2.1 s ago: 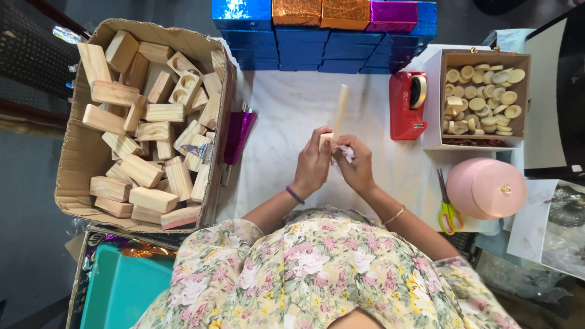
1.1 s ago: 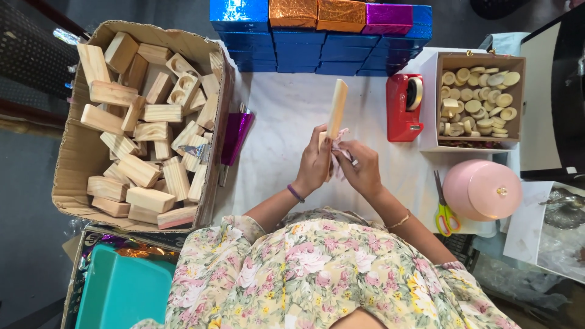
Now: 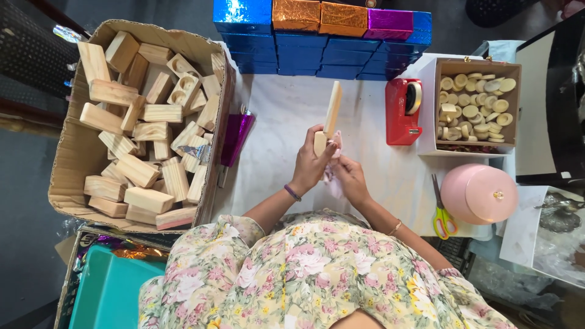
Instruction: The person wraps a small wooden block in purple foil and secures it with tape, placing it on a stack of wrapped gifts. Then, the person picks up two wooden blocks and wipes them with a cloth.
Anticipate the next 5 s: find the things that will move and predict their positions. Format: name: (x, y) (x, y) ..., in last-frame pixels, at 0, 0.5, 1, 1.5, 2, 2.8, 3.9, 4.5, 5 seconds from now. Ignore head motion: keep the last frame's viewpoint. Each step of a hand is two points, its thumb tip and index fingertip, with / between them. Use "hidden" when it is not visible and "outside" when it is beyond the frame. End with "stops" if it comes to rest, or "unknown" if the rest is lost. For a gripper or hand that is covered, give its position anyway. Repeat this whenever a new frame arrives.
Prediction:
wooden block with round holes and swivel lid: (326, 133) (326, 149) (322, 148) (317, 141) (331, 139) (318, 144) (364, 138) (354, 160) (349, 157)
small pale pink cloth: (334, 172) (328, 169) (325, 168) (320, 165) (334, 164) (331, 164) (340, 151) (333, 164) (333, 155)
left hand: (334, 142)/(326, 129) (323, 166)/(326, 172) (324, 167)/(324, 170) (312, 142)/(318, 138) (333, 140)/(329, 138) (311, 139)/(315, 132) (399, 220)/(402, 190) unknown
right hand: (329, 166)/(327, 164) (326, 185)/(327, 173) (332, 189)/(328, 175) (323, 187)/(319, 179) (331, 172)/(327, 168) (332, 169)/(328, 161) (379, 145)/(359, 147) (371, 151)/(351, 151) (358, 156)/(350, 157)

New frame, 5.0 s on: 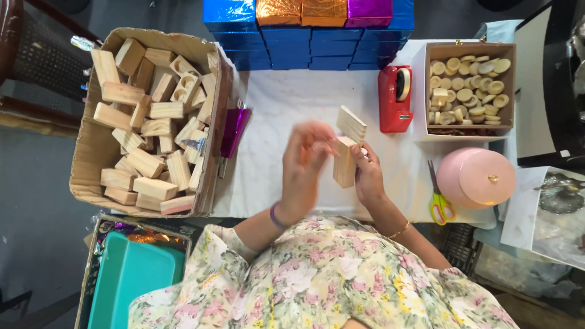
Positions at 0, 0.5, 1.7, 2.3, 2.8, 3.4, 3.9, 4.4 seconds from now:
wooden block with round holes and swivel lid: (346, 149) (330, 144) (330, 146) (336, 141) (339, 140) (336, 143) (329, 141) (348, 154)
small pale pink cloth: (330, 148) (326, 129) (335, 165) (340, 160) hidden hidden (343, 168) (344, 160)
left hand: (326, 146)/(326, 132) (329, 144)/(325, 126) (320, 142)/(330, 139) (330, 139)/(335, 131) (334, 144)/(333, 125) (347, 145)/(343, 143) (341, 146)/(340, 141) (358, 166)/(348, 141)
right hand: (356, 148)/(349, 149) (337, 169)/(332, 157) (335, 165)/(335, 156) (335, 158)/(334, 158) (334, 156)/(330, 151) (333, 165)/(330, 159) (338, 159)/(338, 153) (342, 163)/(339, 151)

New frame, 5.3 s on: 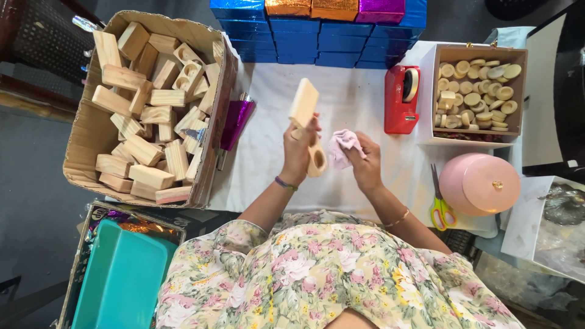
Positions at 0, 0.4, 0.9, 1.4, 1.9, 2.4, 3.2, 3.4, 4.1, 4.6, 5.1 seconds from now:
wooden block with round holes and swivel lid: (308, 128) (315, 132) (334, 136) (333, 138) (330, 144) (333, 150) (330, 143) (347, 145) (342, 151) (324, 128) (320, 132)
small pale pink cloth: (344, 147) (327, 171) (341, 170) (342, 169) (343, 168) (341, 178) (340, 168) hidden hidden hidden (327, 157)
left hand: (318, 123)/(321, 117) (326, 125)/(328, 131) (347, 154)/(338, 129) (352, 156)/(333, 132) (342, 150)/(329, 140) (347, 156)/(342, 152) (339, 148)/(338, 140) (361, 168)/(341, 135) (350, 164)/(336, 135) (340, 140)/(325, 113) (325, 127)/(332, 127)
right hand: (341, 146)/(336, 141) (333, 177)/(320, 166) (332, 168)/(326, 158) (326, 163)/(321, 158) (330, 165)/(326, 161) (336, 171)/(338, 166) (330, 165)/(330, 158) (335, 160)/(329, 154) (333, 157)/(328, 152) (323, 149)/(318, 145) (320, 151)/(322, 143)

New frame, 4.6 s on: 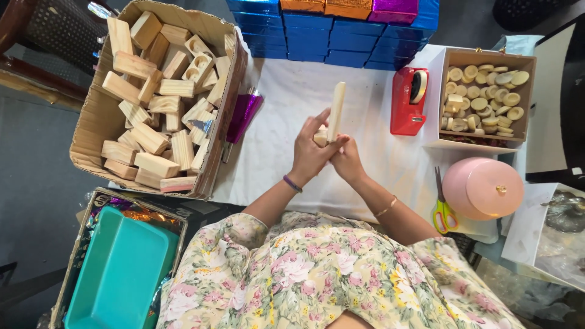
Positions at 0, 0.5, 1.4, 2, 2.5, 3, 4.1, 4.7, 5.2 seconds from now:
wooden block with round holes and swivel lid: (330, 126) (326, 129) (333, 140) (331, 133) (327, 130) (324, 129) (328, 125) (347, 136) (336, 134)
small pale pink cloth: hidden (332, 155) (335, 154) (337, 153) (336, 172) (333, 168) (340, 160) (355, 163) (339, 160)
left hand: (345, 137)/(331, 110) (331, 124)/(338, 126) (345, 144)/(335, 133) (337, 125)/(342, 134) (345, 133)/(334, 131) (336, 129)/(332, 132) (344, 132)/(336, 122) (356, 140)/(351, 136) (341, 131)/(346, 137)
right hand: (327, 147)/(323, 143) (325, 149)/(327, 140) (329, 157)/(327, 152) (338, 154)/(344, 148) (334, 172)/(329, 161) (334, 168)/(333, 159) (333, 159)/(332, 151) (344, 153)/(343, 148) (339, 159)/(338, 144)

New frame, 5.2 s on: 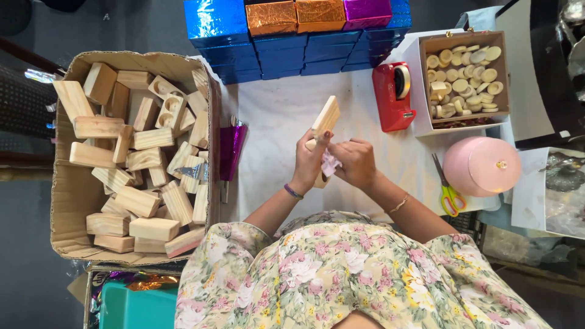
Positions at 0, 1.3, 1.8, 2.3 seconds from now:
wooden block with round holes and swivel lid: (322, 137) (311, 123) (306, 129) (326, 153)
small pale pink cloth: (330, 163) (327, 165) (327, 167) (337, 135)
left hand: (325, 133)/(332, 138) (319, 126)/(319, 122) (317, 130)/(314, 125) (340, 148)/(335, 134)
right hand: (329, 162)/(326, 147) (327, 165)/(325, 152) (326, 166)/(325, 158) (336, 129)/(329, 106)

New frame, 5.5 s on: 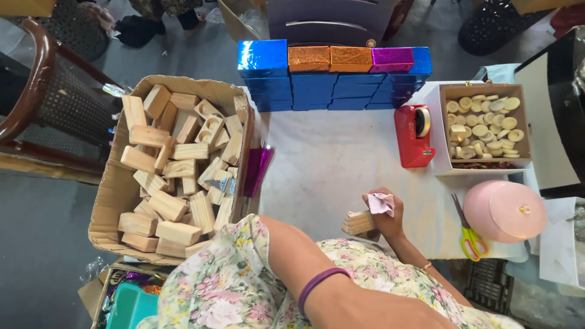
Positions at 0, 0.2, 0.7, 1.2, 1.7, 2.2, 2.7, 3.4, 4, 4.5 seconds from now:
wooden block with round holes and swivel lid: (362, 225) (367, 217) (372, 195) (361, 217) (351, 205) (350, 209) (359, 200) (387, 213) (378, 209) (358, 201)
small pale pink cloth: (381, 204) (390, 196) (392, 166) (373, 182) (368, 173) (349, 187) (335, 206) (412, 188) (399, 189) (343, 209)
right hand: (365, 197)/(369, 197) (373, 190)/(379, 189) (375, 158)/(378, 157) (362, 180)/(364, 169) (356, 180)/(360, 160) (355, 176)/(352, 156) (340, 195)/(333, 177) (408, 178)/(402, 188) (394, 178)/(391, 185) (341, 202)/(340, 189)

